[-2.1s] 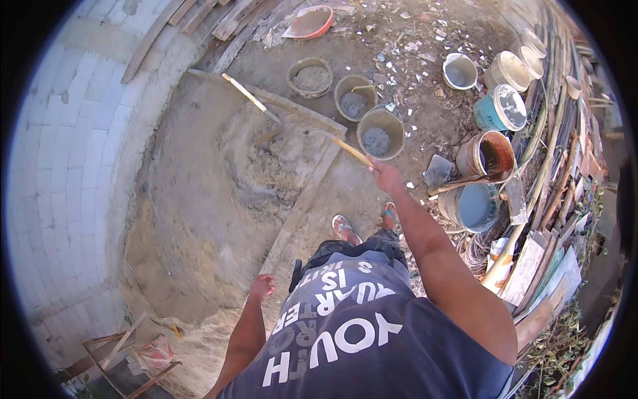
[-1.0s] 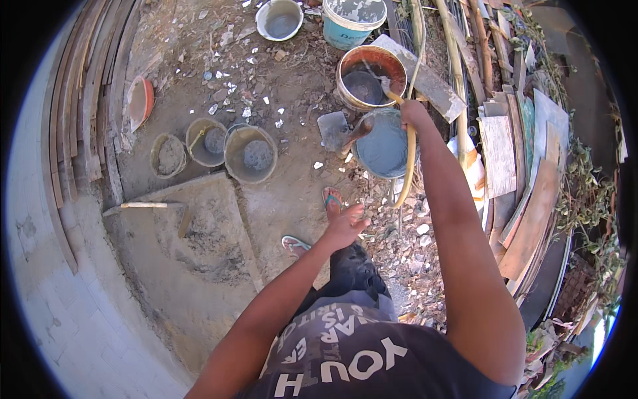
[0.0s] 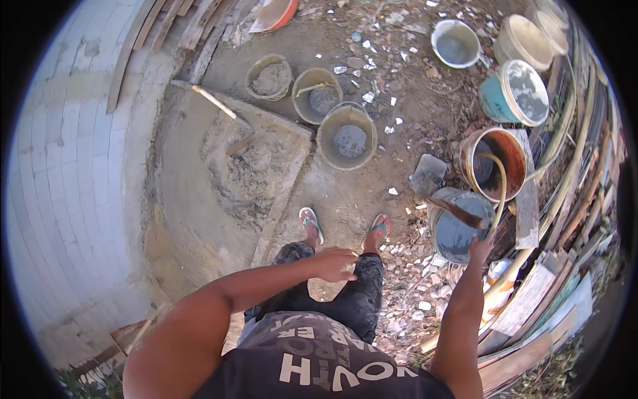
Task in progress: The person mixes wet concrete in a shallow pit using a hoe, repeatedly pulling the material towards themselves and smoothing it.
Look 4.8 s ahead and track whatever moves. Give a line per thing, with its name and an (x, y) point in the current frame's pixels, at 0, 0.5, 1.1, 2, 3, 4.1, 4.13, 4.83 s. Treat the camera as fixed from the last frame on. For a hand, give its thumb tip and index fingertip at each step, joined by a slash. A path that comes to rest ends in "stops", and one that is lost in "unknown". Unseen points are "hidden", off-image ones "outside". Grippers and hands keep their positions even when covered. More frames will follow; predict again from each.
yellow water hose: (501, 199) (467, 180) hidden hidden hidden hidden hidden hidden
wooden-handled hoe: (223, 108) (223, 108) (223, 108) (250, 113) (235, 178) (230, 152) (232, 154) (232, 184)
left hand: (352, 281)/(358, 260) (257, 270)/(261, 271) (275, 237)/(278, 244) (301, 231)/(306, 231) (266, 179)/(273, 181) (239, 166)/(246, 169) (241, 169)/(247, 173) (235, 234)/(247, 230)
right hand: (482, 235)/(503, 228) (364, 218)/(376, 218) (240, 99)/(238, 98) (240, 83)/(238, 84) (235, 186)/(240, 179) (233, 149)/(236, 149) (237, 150)/(240, 151) (238, 181)/(242, 182)

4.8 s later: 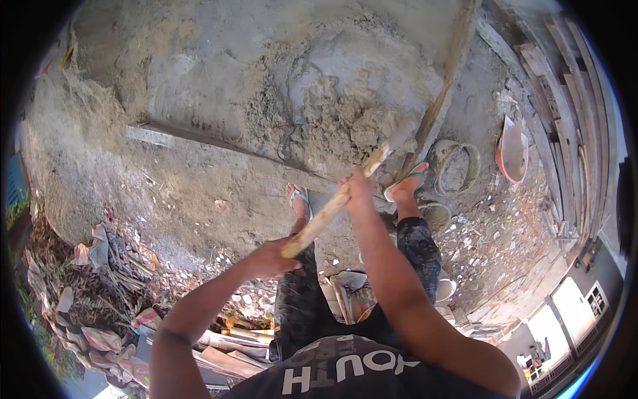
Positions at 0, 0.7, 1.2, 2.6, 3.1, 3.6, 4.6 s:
wooden-handled hoe: (357, 182) (349, 162) (370, 101) (361, 156) (341, 204) (365, 107) (363, 166)
left hand: (302, 265)/(300, 246) (335, 266)/(328, 260) (365, 184)/(357, 181) (313, 212)/(304, 200) (265, 292)/(255, 283) (353, 195)/(344, 194) (295, 247)/(286, 240)
right hand: (353, 165)/(351, 171) (334, 175)/(341, 176) (357, 97)/(366, 100) (353, 142)/(350, 145) (323, 205)/(324, 204) (357, 95)/(362, 98) (351, 162)/(349, 169)

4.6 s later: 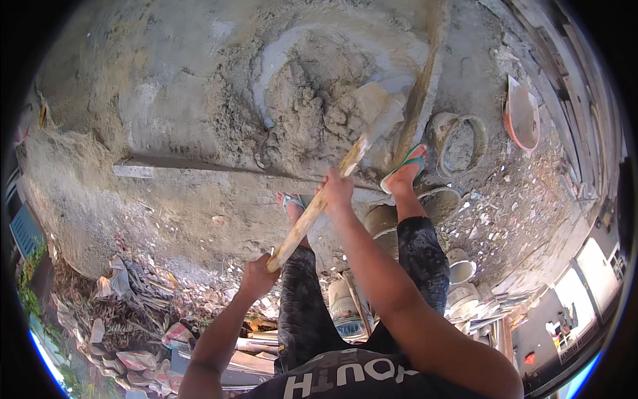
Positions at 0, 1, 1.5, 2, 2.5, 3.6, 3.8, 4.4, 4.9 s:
wooden-handled hoe: (340, 174) (350, 159) (352, 136) (406, 122) (304, 170) (325, 221) (324, 219) (367, 100) (392, 154)
left hand: (281, 269)/(272, 262) (387, 285)/(381, 280) (369, 256)/(362, 253) (402, 219)/(393, 216) (210, 249)/(213, 231) (290, 334)/(281, 329) (289, 314)/(281, 310) (371, 206)/(364, 202) (380, 270)/(372, 261)
right hand: (330, 167)/(329, 174) (342, 170)/(355, 169) (344, 142)/(348, 151) (397, 104)/(399, 113) (303, 153)/(303, 154) (307, 237)/(316, 233) (310, 224)/(318, 225) (357, 93)/(369, 90) (383, 160)/(393, 157)

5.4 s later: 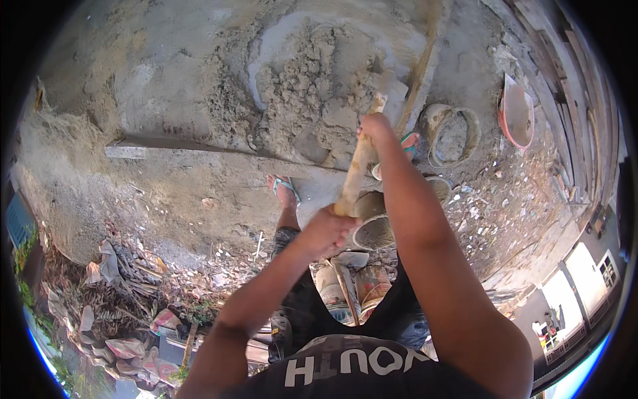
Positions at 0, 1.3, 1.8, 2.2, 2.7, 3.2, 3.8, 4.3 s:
wooden-handled hoe: (366, 140) (424, 201) (467, 305) (418, 258) (401, 242) (373, 140) (402, 212) (438, 278)
left hand: (359, 223)/(351, 219) (459, 299)/(443, 295) (444, 396)/(438, 376) (351, 301)/(360, 285) (324, 303)/(316, 288) (362, 208)/(353, 205) (427, 294)/(419, 291) (396, 354)/(390, 339)
right hand: (361, 119)/(359, 125) (399, 162)/(400, 166) (471, 254)/(462, 255) (419, 242)/(418, 242) (398, 251)/(403, 245) (370, 108)/(368, 114) (383, 157)/(381, 161) (438, 244)/(434, 249)

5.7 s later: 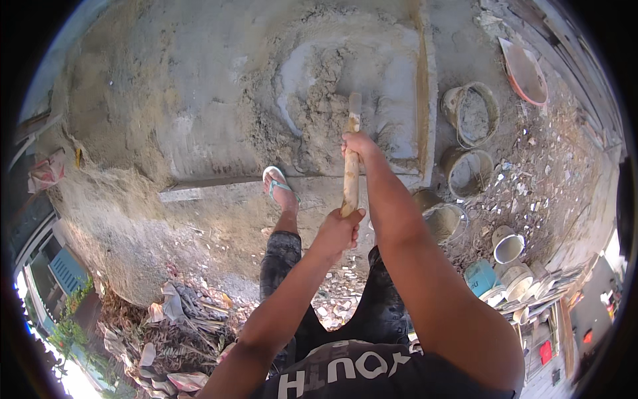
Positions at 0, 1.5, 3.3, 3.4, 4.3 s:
wooden-handled hoe: (352, 150) (403, 166) (377, 230) (360, 201) (367, 166)
left hand: (364, 212)/(357, 218) (407, 239)/(402, 239) (329, 315)/(321, 304) (339, 283)/(330, 274) (355, 255)/(346, 248)
right hand: (342, 133)/(343, 137) (393, 151)/(393, 159) (367, 230)/(369, 231) (352, 196)/(355, 198) (359, 167)/(362, 171)

